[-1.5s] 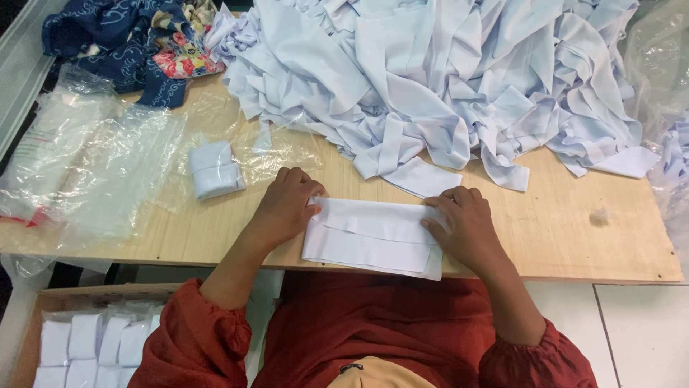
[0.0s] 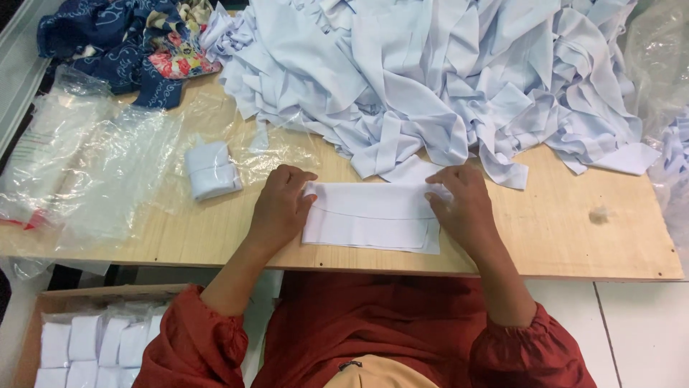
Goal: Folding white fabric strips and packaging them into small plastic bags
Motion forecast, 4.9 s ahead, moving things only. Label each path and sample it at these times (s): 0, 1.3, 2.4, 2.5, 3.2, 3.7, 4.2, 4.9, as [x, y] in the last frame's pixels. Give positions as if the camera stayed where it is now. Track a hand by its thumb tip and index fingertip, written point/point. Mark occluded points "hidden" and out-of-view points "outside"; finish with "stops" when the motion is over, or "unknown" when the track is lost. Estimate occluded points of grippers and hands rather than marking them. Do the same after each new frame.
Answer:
white fabric strip: [371, 216] [370, 220] [369, 229] [368, 230] [371, 226] [373, 209] [369, 228] [368, 237]
left hand: [310, 196]/[314, 179] [312, 204]/[318, 186] [305, 210]/[309, 215] [304, 212]/[308, 217] [309, 237]/[310, 233] [311, 213]/[313, 214] [305, 226]/[293, 215] [309, 254]/[307, 250]
right hand: [433, 194]/[429, 180] [425, 213]/[423, 195] [431, 214]/[427, 203] [429, 219]/[424, 204] [430, 239]/[429, 233] [435, 210]/[430, 209] [424, 233]/[425, 210] [428, 247]/[423, 236]

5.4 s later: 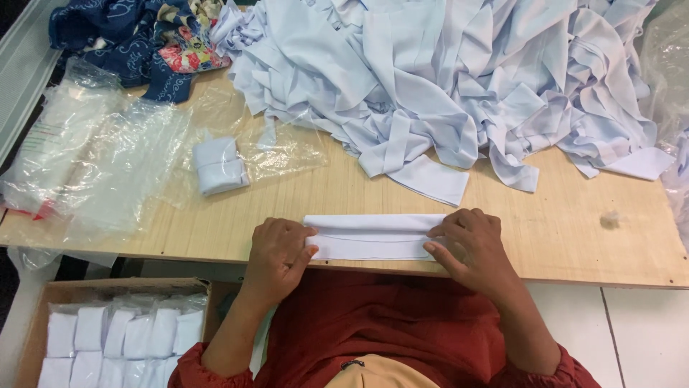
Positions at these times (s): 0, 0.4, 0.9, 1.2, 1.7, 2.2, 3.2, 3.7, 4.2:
white fabric strip: [374, 236] [374, 227] [372, 223] [373, 229] [372, 232] [374, 224] [372, 219] [376, 234] [366, 222]
left hand: [317, 247]/[315, 235] [316, 197]/[315, 184] [314, 207]/[311, 196] [310, 214]/[311, 209] [312, 226]/[317, 210] [310, 224]/[311, 226] [322, 193]/[319, 199] [384, 270]/[391, 246] [386, 268]/[381, 255]
right hand: [427, 245]/[430, 238] [431, 197]/[425, 187] [421, 211]/[420, 194] [433, 217]/[428, 208] [427, 229]/[424, 210] [436, 231]/[432, 230] [428, 259]/[421, 246] [428, 281]/[416, 267] [376, 226]/[368, 229]

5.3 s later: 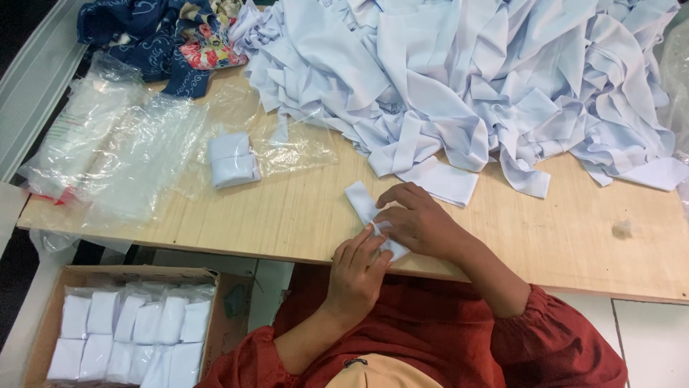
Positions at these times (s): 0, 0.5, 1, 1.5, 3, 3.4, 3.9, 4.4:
white fabric strip: [375, 221] [378, 222] [368, 202] [383, 142] [387, 119] [357, 110] [345, 127] [323, 155]
left hand: [385, 256]/[389, 255] [388, 257]/[389, 255] [354, 191]/[358, 196] [349, 132]/[344, 136] [336, 99]/[328, 87] [329, 138]/[311, 139] [322, 128]/[320, 131] [306, 156]/[304, 143]
right hand: [383, 227]/[377, 221] [388, 232]/[373, 226] [372, 212]/[371, 187] [378, 142]/[385, 133] [400, 115]/[404, 108] [371, 106]/[376, 99] [353, 121]/[358, 112] [335, 151]/[336, 144]

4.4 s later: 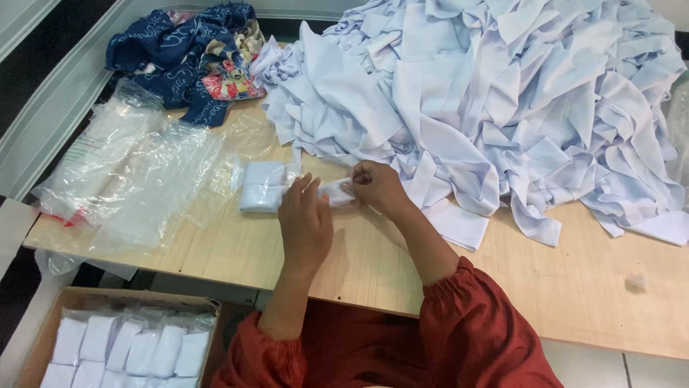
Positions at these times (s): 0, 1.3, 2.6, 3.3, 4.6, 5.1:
white fabric strip: [337, 193] [347, 229] [373, 239] stops
clear plastic bag with white bundles: [289, 189] [339, 216] [383, 231] stops
wide white fabric piece: hidden hidden [445, 98] [471, 87] [487, 289] [575, 341]
tapered white fabric piece: hidden hidden hidden hidden [427, 198] [447, 199]
left hand: [321, 195]/[320, 180] [382, 259]/[375, 226] [421, 142]/[422, 131] [445, 35]/[425, 20] [368, 226]/[366, 232] [427, 206]/[423, 194]
right hand: [348, 187]/[349, 180] [389, 240]/[389, 238] [460, 120]/[461, 117] [486, 29]/[483, 26] [529, 265]/[530, 253] [485, 196]/[481, 192]

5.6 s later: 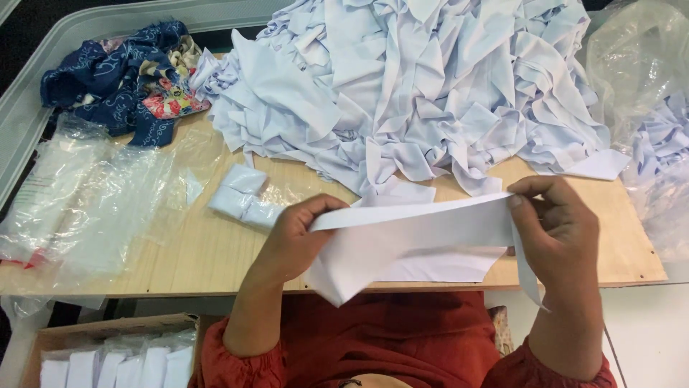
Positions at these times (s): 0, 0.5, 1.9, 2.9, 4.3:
wide white fabric piece: [436, 265] [436, 265] [407, 246] [398, 241] [398, 241]
tapered white fabric piece: [404, 235] [398, 236] [407, 221] [419, 245] [407, 242]
left hand: [333, 228]/[349, 216] [327, 199]/[323, 176] [313, 214]/[309, 199] [350, 253]/[350, 257] [328, 254]/[335, 228]
right hand: [517, 200]/[513, 195] [489, 227]/[487, 220] [525, 233]/[529, 213] [536, 220]/[527, 213] [512, 228]/[511, 226]

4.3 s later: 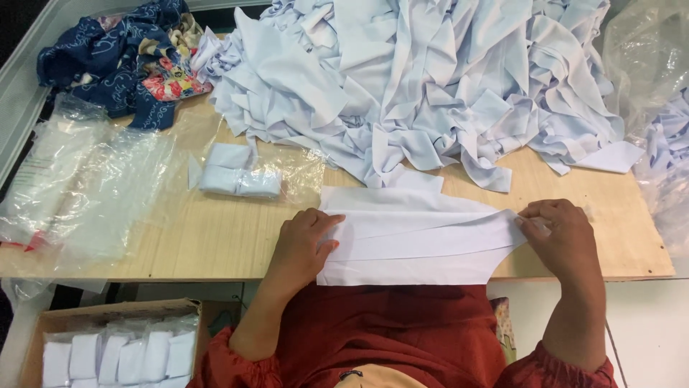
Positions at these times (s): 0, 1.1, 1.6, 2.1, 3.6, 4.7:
wide white fabric piece: [409, 244] [409, 244] [409, 244] [411, 266] [388, 244] [402, 241]
tapered white fabric piece: [415, 233] [408, 227] [409, 232] [407, 237] [399, 234] [398, 235]
left hand: [334, 243]/[341, 217] [318, 247]/[315, 250] [323, 268]/[321, 269] [322, 238]/[321, 215] [379, 226]/[373, 208] [349, 288]/[351, 269]
right hand: [522, 221]/[521, 219] [523, 218]/[524, 209] [530, 219]/[529, 212] [507, 226]/[517, 215] [436, 241]/[426, 235] [470, 281]/[455, 265]

